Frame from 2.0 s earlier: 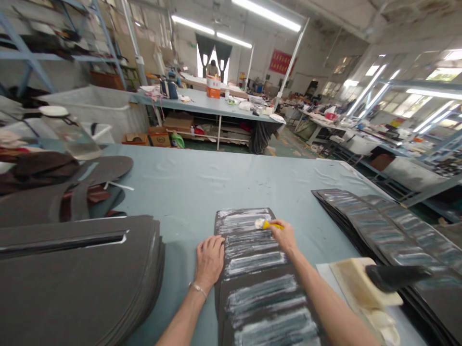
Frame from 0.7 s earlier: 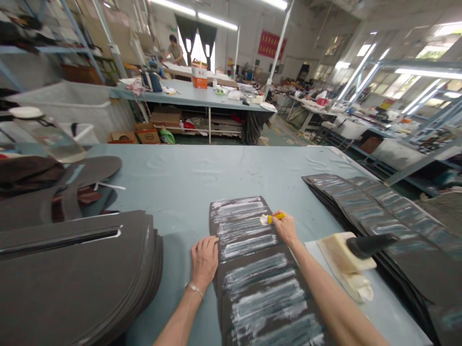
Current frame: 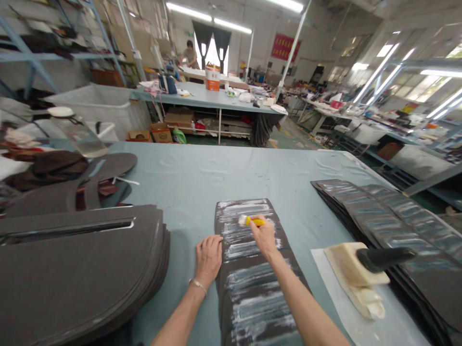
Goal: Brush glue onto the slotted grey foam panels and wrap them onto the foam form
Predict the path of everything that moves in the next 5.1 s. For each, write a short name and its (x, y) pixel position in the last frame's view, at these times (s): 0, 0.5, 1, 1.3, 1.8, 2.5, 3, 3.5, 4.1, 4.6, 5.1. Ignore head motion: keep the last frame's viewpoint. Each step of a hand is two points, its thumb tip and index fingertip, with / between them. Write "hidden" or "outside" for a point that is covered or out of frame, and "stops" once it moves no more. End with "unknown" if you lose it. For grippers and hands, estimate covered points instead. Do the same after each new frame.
yellow-handled glue brush: (251, 221) (270, 215) (287, 212) (236, 235) (288, 228) (299, 248) outside outside (264, 278) (297, 259) (269, 263)
left hand: (220, 245)/(225, 240) (219, 240)/(223, 235) (219, 238)/(224, 232) (219, 252)/(224, 247) (220, 257)/(225, 249) (224, 278)/(230, 269) (213, 286)/(210, 293) (215, 296)/(209, 287) (227, 294)/(230, 288) (227, 287)/(231, 280) (225, 288)/(232, 280)
right hand: (253, 222)/(251, 222) (269, 214)/(267, 215) (284, 213)/(282, 213) (239, 235)/(236, 235) (290, 228)/(288, 228) (301, 247)/(299, 245) outside/(434, 343) outside (268, 277)/(265, 275) (298, 258)/(296, 257) (269, 263)/(266, 262)

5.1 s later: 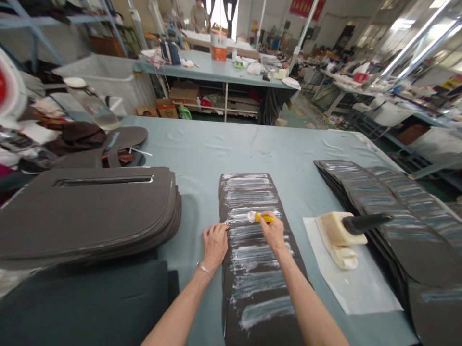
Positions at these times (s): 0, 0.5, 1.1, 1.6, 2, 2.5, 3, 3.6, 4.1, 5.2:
yellow-handled glue brush: (261, 218) (241, 217) (244, 247) (269, 244) (302, 242) (292, 236) (294, 230) (296, 214) (247, 249) (255, 283)
left hand: (225, 233)/(231, 229) (226, 232)/(231, 230) (226, 257)/(232, 250) (228, 260)/(233, 250) (229, 260)/(233, 251) (228, 256)/(232, 249) (226, 243)/(231, 241) (226, 224)/(230, 219) (228, 270)/(235, 261) (225, 293)/(234, 281)
right hand: (262, 217)/(260, 218) (245, 215)/(242, 215) (246, 246)/(244, 246) (271, 245)/(269, 245) (300, 239)/(299, 240) (290, 234)/(288, 234) (294, 226)/(293, 226) (294, 212)/(295, 212) (252, 249)/(250, 246) (261, 283)/(257, 279)

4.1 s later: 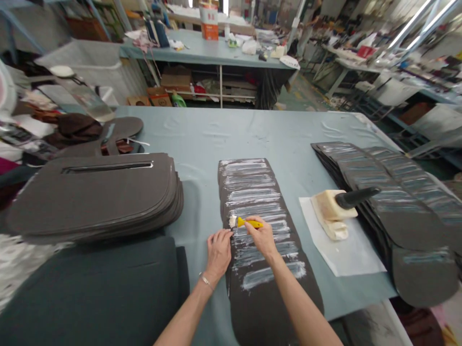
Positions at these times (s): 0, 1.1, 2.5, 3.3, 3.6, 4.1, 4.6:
yellow-handled glue brush: (245, 223) (253, 249) (270, 274) (247, 267) (314, 261) (303, 265) (317, 254)
left hand: (229, 242)/(236, 235) (228, 260)/(236, 251) (232, 298)/(241, 284) (236, 291)/(242, 279) (238, 291)/(242, 279) (239, 292)/(243, 281) (224, 258)/(224, 251)
right hand: (250, 222)/(248, 221) (258, 248)/(255, 246) (275, 278)/(272, 276) (251, 270)/(247, 268) (312, 260)/(309, 261) (311, 266)/(307, 263) (315, 253)/(313, 250)

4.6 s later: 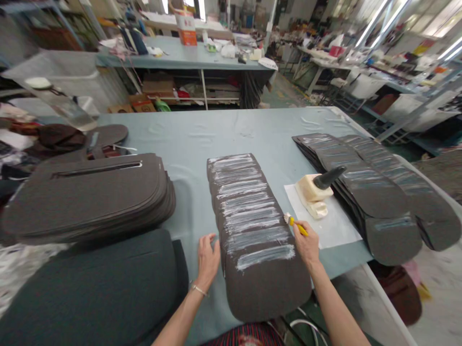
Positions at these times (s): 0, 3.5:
yellow-handled glue brush: (296, 225) outside
batch of glue-striped grey foam panels: (260, 245) (438, 277)
left hand: (216, 241)/(216, 235) (374, 256)/(379, 232)
right hand: (294, 224)/(293, 223) outside/(460, 245)

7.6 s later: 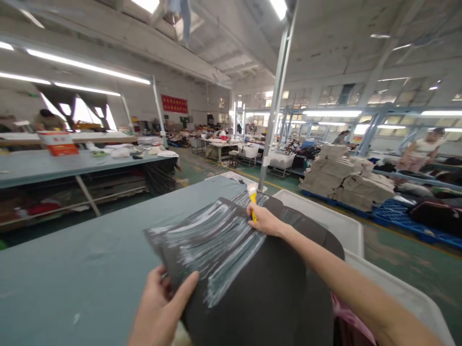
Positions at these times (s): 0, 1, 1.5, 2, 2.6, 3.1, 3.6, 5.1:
yellow-handled glue brush: (253, 204) (300, 199) hidden hidden hidden hidden hidden outside
batch of glue-striped grey foam panels: (242, 274) (283, 214) (269, 212) stops
left hand: (190, 273)/(172, 266) (283, 222)/(276, 222) (285, 219)/(281, 222) outside unknown
right hand: (251, 224)/(249, 217) (296, 206)/(296, 205) unknown

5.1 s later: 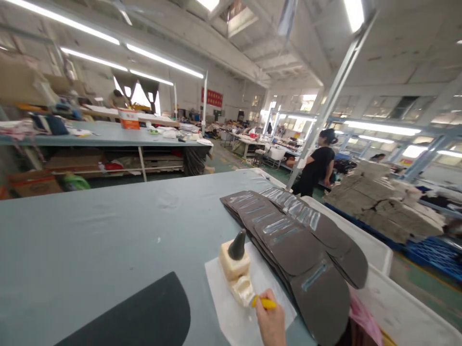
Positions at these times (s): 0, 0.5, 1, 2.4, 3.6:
yellow-handled glue brush: (260, 302) outside hidden hidden hidden

